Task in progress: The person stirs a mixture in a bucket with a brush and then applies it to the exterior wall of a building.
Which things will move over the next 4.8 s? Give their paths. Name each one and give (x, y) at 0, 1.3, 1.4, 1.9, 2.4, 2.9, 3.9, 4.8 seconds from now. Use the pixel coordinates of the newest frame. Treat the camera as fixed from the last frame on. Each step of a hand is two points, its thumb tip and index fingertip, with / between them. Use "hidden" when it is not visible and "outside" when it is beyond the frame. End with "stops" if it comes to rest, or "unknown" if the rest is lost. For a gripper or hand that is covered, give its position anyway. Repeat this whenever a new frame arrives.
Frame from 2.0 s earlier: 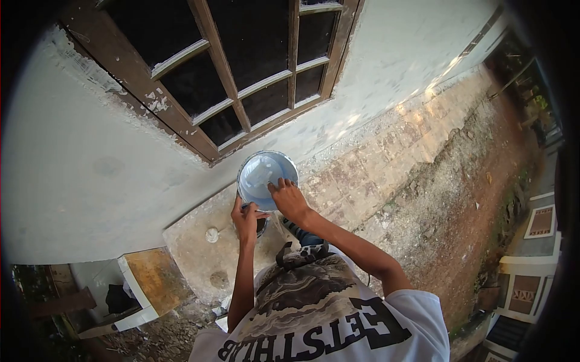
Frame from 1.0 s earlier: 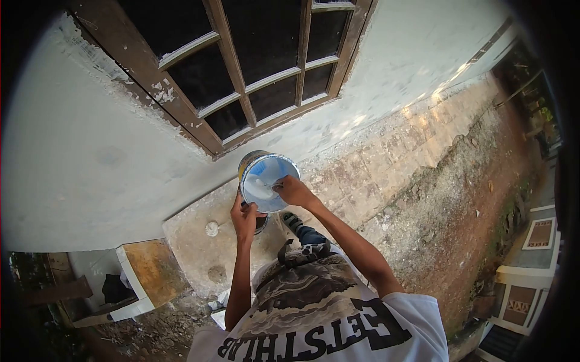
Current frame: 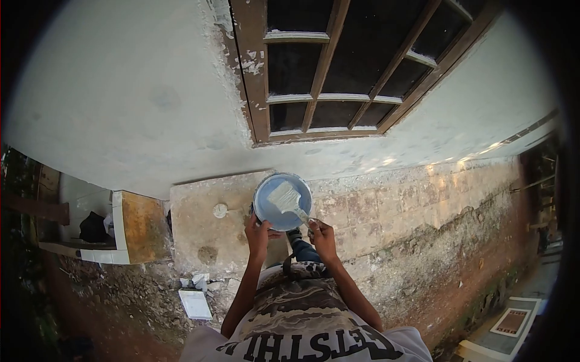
small blue paint bucket: (282, 202) (256, 215) (261, 212) (285, 196) (290, 188) (294, 184) (292, 192) (285, 187)
wide paintbrush with teal-tipped handle: (292, 205) (272, 216) (276, 212) (300, 192) (291, 195) (289, 189) (287, 203) (301, 185)
left hand: (267, 222)/(265, 210) (247, 239)/(239, 226) (251, 237)/(242, 222) (272, 221)/(261, 202) (276, 209)/(264, 190) (279, 206)/(269, 186) (275, 214)/(266, 195) (270, 211)/(263, 196)
right hand: (311, 221)/(304, 222) (298, 230)/(294, 234) (303, 226)/(298, 230) (301, 203)/(308, 203) (301, 205)/(305, 201) (294, 205)/(296, 199) (295, 207)/(298, 206) (329, 205)/(321, 201)

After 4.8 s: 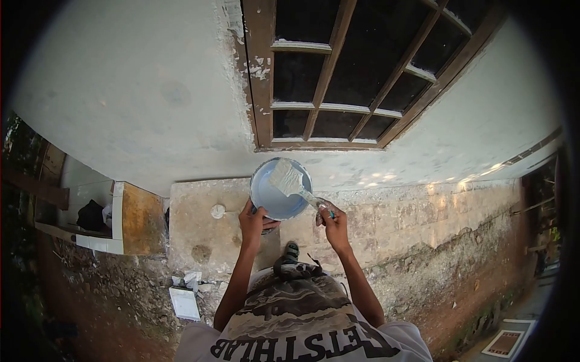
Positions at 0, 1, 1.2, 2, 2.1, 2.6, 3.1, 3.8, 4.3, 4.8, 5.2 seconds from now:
wide paintbrush with teal-tipped handle: (295, 186) (296, 181) (295, 180) (295, 176) (293, 172) (289, 175) (290, 181) (301, 186) (293, 199) (288, 190) (292, 195)
right hand: (321, 207)/(314, 203) (324, 211)/(322, 200) (323, 211)/(321, 200) (302, 202)/(307, 187) (297, 196)/(303, 181) (283, 188)/(292, 186) (297, 197)/(301, 192) (312, 201)/(312, 191) (308, 205)/(307, 201) (315, 213)/(312, 204) (316, 216)/(314, 208)

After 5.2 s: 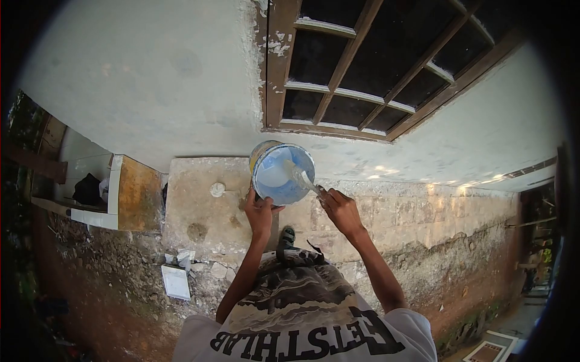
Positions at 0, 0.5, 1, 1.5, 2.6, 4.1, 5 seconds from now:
small blue paint bucket: (282, 173) (285, 176) (285, 177) (280, 181) (268, 189) (212, 198) (209, 200)
wide paintbrush with teal-tipped handle: (301, 177) (303, 172) (292, 173) (278, 180) (274, 192) (224, 201) (213, 210)
left hand: (271, 200)/(257, 179) (272, 203)/(259, 182) (271, 204)/(258, 183) (266, 206)/(256, 185) (255, 214)/(242, 196) (198, 217)/(196, 204) (193, 218)/(191, 202)
right hand: (324, 202)/(322, 193) (308, 187)/(310, 175) (299, 192)/(295, 180) (295, 197)/(288, 185) (279, 197)/(282, 194) (238, 223)/(239, 214) (225, 209)/(232, 221)

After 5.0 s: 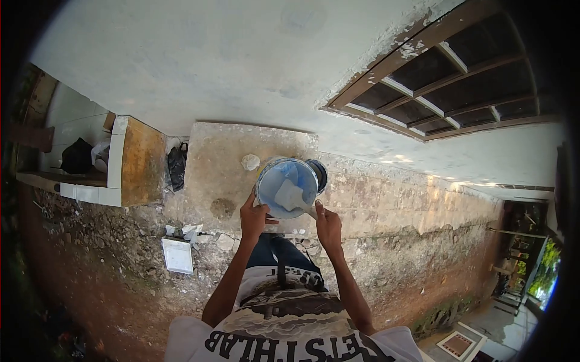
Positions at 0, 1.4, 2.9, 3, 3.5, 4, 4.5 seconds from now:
small blue paint bucket: (286, 187) (308, 206) (310, 213) (308, 212) (301, 211) stops
wide paintbrush with teal-tipped handle: (296, 201) (316, 191) (322, 197) (321, 197) (315, 194) (316, 204) (314, 198)
left hand: (267, 209)/(259, 187) (293, 228)/(282, 207) (290, 235)/(286, 214) (289, 235)/(285, 217) (285, 233)/(278, 215) (289, 235)/(277, 215) (287, 236)/(273, 216)
right hand: (319, 202)/(316, 213) (316, 205)/(344, 176) (287, 209)/(291, 204) (288, 211)/(292, 205) (306, 213)/(309, 210) (315, 218)/(316, 207) (324, 210)/(325, 203)

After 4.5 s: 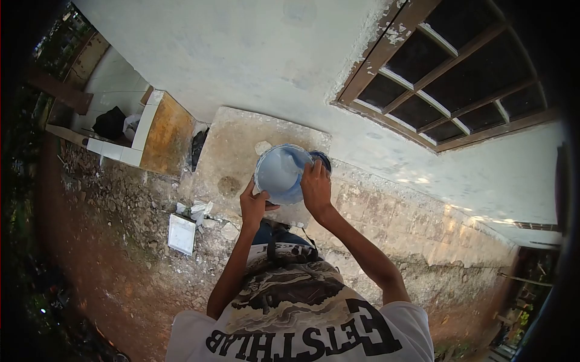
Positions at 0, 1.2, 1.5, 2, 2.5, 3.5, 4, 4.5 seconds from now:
small blue paint bucket: (285, 174) (239, 156) (223, 143) (225, 129) (225, 132) (214, 120) (200, 98) (199, 89)
wide paintbrush with teal-tipped handle: (300, 164) (243, 160) (228, 146) (228, 134) (230, 136) (218, 122) (204, 88) (207, 81)
left hand: (267, 194)/(259, 174) (215, 164)/(221, 148) (200, 149)/(207, 135) (201, 131)/(210, 120) (202, 135)/(211, 124) (190, 127)/(198, 118) (175, 106)/(183, 96) (174, 98)/(181, 90)
right hand: (308, 178)/(309, 170) (237, 170)/(245, 174) (221, 155)/(229, 159) (222, 145)/(228, 149) (224, 147)/(230, 151) (214, 134)/(219, 137) (201, 101)/(209, 99) (205, 93)/(214, 87)

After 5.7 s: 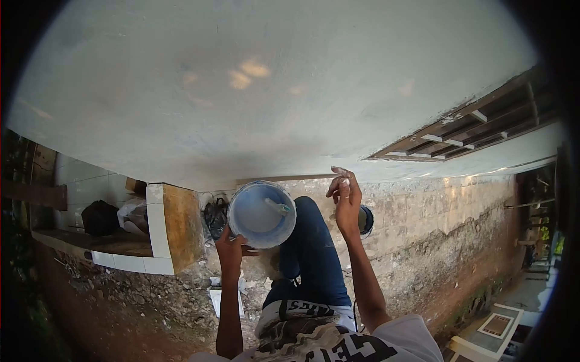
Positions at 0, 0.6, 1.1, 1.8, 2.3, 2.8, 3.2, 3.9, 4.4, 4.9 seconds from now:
small blue paint bucket: (262, 214) (292, 208) (289, 197) (284, 188) (273, 195) (310, 202) (355, 181) (388, 177) (537, 132) (499, 150)
wide paintbrush with teal-tipped handle: (276, 207) (307, 205) (305, 198) (284, 203) (272, 211) (301, 231) (345, 216) (378, 217) (549, 187) (503, 190)
left hand: (244, 237)/(235, 220) (267, 227)/(266, 211) (261, 213)/(262, 196) (248, 207)/(247, 185) (242, 214)/(240, 195) (249, 217)/(250, 189) (264, 197)/(265, 156) (292, 190)/(287, 130) unknown
right hand: (341, 178)/(335, 169) (434, 137)/(432, 131) (433, 133)/(432, 128) (445, 122)/(441, 124) (442, 122)/(441, 124) (447, 117)/(441, 121) (447, 116)/(442, 122) (469, 150)/(436, 148) unknown

